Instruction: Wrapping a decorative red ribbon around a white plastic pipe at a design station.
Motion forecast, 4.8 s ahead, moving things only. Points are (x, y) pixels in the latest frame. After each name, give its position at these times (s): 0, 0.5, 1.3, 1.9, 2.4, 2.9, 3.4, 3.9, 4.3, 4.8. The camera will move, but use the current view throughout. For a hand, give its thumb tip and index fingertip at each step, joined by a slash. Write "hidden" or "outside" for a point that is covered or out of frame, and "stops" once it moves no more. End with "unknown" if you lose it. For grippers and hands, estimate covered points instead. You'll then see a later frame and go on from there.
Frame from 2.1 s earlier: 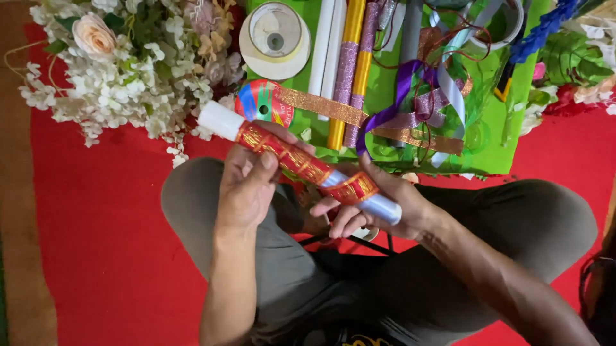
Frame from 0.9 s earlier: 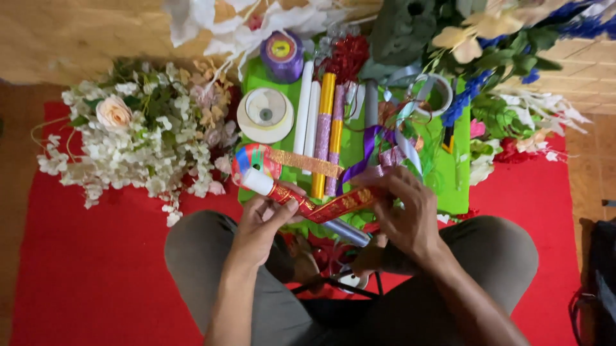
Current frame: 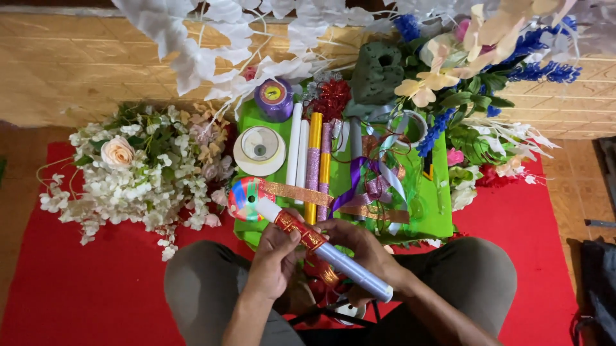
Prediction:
white pipe wrapped in pale blue ribbon: (324, 250) (326, 253) (294, 209) (321, 241) (324, 240) (311, 230) (314, 239) (306, 205) (313, 168) (331, 164)
red ribbon with gold print: (306, 235) (309, 238) (358, 216) (295, 219) (306, 220) (331, 232) (337, 213) (300, 254) (284, 199) (297, 193)
left hand: (298, 234)/(301, 220) (302, 236)/(302, 223) (276, 210)/(265, 203) (295, 229)/(293, 215) (299, 229)/(296, 217) (298, 221)/(296, 208) (295, 214)/(301, 210) (265, 189)/(269, 184) (268, 150)/(264, 147) (289, 147)/(275, 130)
right hand: (346, 304)/(314, 230) (335, 252)/(321, 228) (336, 261)/(341, 244) (339, 272)/(321, 225) (338, 225)/(335, 218) (362, 249)/(345, 235) (384, 222)/(372, 207) (322, 300)/(313, 283) (359, 217)/(358, 210) (358, 189)/(356, 172)

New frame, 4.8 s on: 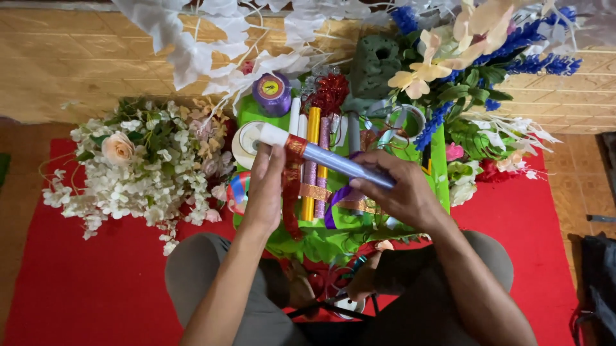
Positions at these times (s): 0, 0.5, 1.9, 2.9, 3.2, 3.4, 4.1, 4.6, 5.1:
white pipe wrapped in pale blue ribbon: (325, 159) (326, 167) (310, 212) (314, 216) (315, 215) (315, 215) (314, 220) (314, 218) (320, 220)
red ribbon with gold print: (292, 187) (295, 189) (328, 190) (337, 199) stops
left hand: (282, 141)/(271, 125) (278, 157)/(275, 137) (319, 191)/(323, 175) (325, 191)/(332, 185) (327, 192)/(333, 185) (326, 190)/(334, 185) (327, 194)/(331, 191) (329, 195)/(329, 190) (332, 210)/(328, 188)
right hand: (353, 183)/(351, 166) (363, 197)/(349, 180) (338, 193)/(323, 178) (336, 201)/(340, 190) (335, 199)/(339, 197) (336, 195)/(339, 198) (338, 198)/(342, 197) (336, 197)/(338, 196) (340, 193)/(344, 194)

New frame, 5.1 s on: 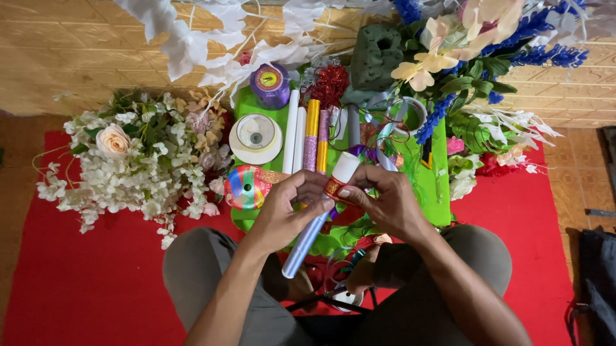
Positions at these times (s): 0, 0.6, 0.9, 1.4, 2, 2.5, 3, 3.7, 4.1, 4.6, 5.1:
white pipe wrapped in pale blue ribbon: (320, 215) (315, 207) (316, 206) (318, 209) (321, 211) (333, 207) (338, 209) (332, 210) (332, 204) stops
red ribbon with gold print: (337, 193) (337, 191) (334, 191) (334, 193) (338, 193) (355, 188) (359, 188) (355, 187) (357, 186) stops
left hand: (332, 206)/(328, 183) (322, 193)/(334, 179) (327, 192)/(327, 179) (336, 201)/(328, 186) (336, 198)/(334, 188) (349, 188)/(350, 181) (349, 190)/(352, 186) (349, 202)/(348, 182) (348, 196)/(347, 174) (343, 191)/(347, 171) (344, 189)/(349, 171)
right hand: (340, 189)/(344, 189) (342, 195)/(344, 191) (336, 195)/(340, 192) (337, 197)/(339, 192) (338, 196)/(342, 194) (350, 189)/(353, 189) (353, 192)/(356, 191) (359, 192)/(359, 191) (361, 204)/(364, 193) (369, 190)/(368, 193) (373, 185)/(373, 190)

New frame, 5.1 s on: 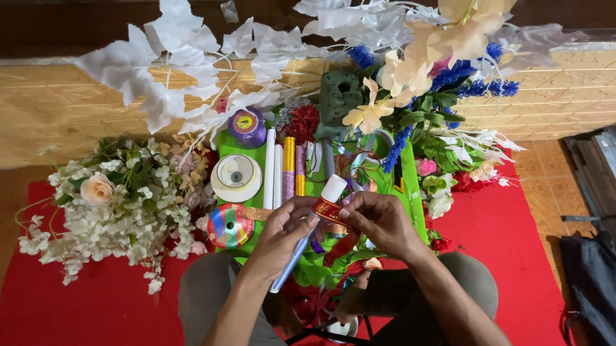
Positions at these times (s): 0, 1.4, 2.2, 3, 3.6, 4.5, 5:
left hand: (315, 221)/(320, 203) (307, 207)/(311, 214) (302, 205)/(308, 213) (315, 218)/(317, 210) (322, 230)/(320, 212) (316, 218)/(325, 204) (328, 235)/(320, 206)
right hand: (342, 215)/(342, 219) (330, 216)/(328, 216) (334, 220)/(335, 221) (336, 216)/(338, 222) (335, 218)/(336, 211) stops

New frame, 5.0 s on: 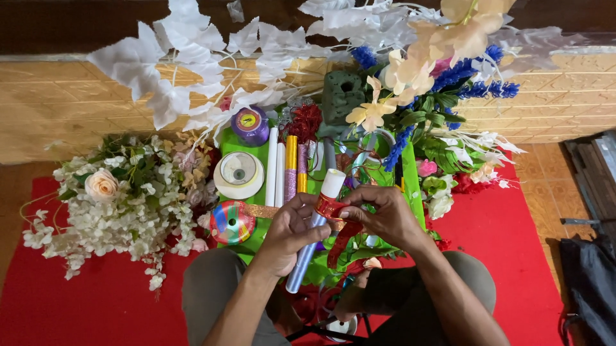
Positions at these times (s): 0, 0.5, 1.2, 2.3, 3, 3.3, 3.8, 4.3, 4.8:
white pipe wrapped in pale blue ribbon: (314, 231) (316, 229) (318, 226) (313, 218) (312, 217) (314, 207) (313, 217) (315, 220) (316, 222)
left hand: (330, 232)/(323, 204) (332, 226)/(326, 198) (324, 218)/(326, 197) (321, 210)/(318, 189) (317, 207)/(316, 186) (318, 205)/(314, 185) (317, 207)/(315, 185) (313, 209)/(315, 188) (309, 212)/(317, 191)
right hand: (340, 212)/(341, 209) (340, 213)/(340, 206) (340, 214)/(340, 206) (344, 221)/(347, 218) stops

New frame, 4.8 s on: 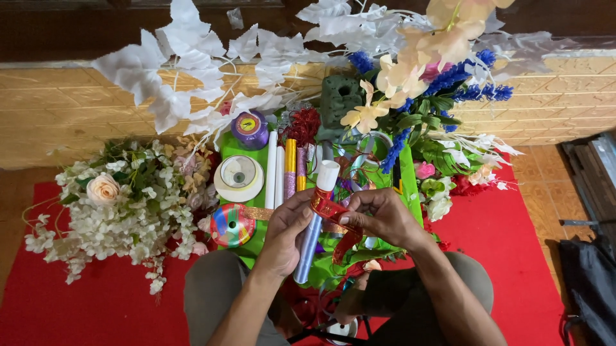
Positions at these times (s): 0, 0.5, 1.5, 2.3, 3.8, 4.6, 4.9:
white pipe wrapped in pale blue ribbon: (315, 222) (329, 261) (329, 261) (298, 291) (289, 198) (293, 205) (295, 217)
red ribbon with gold print: (335, 211) (337, 223) (329, 195) (336, 192) (346, 185) (329, 209) (342, 206)
left hand: (307, 212)/(315, 192) (327, 206)/(320, 192) (315, 176)/(312, 166) (339, 288)/(318, 309) (309, 198)/(307, 189) (321, 195)/(322, 184) (319, 197)/(320, 186)
right hand: (340, 222)/(344, 223) (334, 206)/(336, 212) (337, 183)/(339, 190) (345, 183)/(347, 190) (353, 175)/(353, 182) (329, 218)/(320, 199) (329, 199)/(332, 197)

